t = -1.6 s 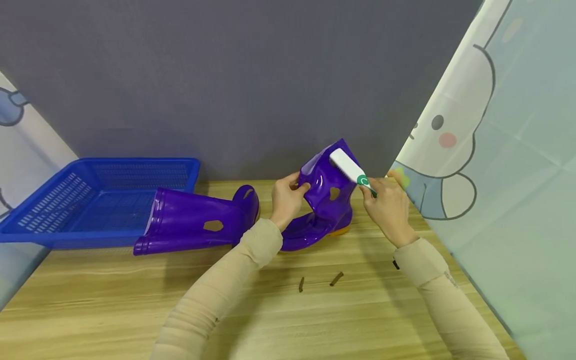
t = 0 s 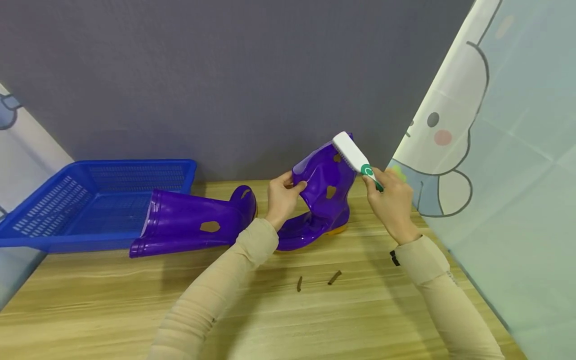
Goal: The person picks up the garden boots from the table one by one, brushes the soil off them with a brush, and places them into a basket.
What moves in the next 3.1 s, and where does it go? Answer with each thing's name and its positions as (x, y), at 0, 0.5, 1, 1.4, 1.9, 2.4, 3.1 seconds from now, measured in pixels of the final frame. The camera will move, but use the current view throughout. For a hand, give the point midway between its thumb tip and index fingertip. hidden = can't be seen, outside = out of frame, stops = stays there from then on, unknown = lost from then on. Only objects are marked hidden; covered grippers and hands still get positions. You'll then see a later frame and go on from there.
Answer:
white and green brush: (359, 162) (352, 173) (355, 176) (360, 179) (360, 162) (352, 175) (353, 178)
right hand: (369, 175) (363, 184) (366, 189) (372, 193) (371, 175) (362, 187) (365, 191)

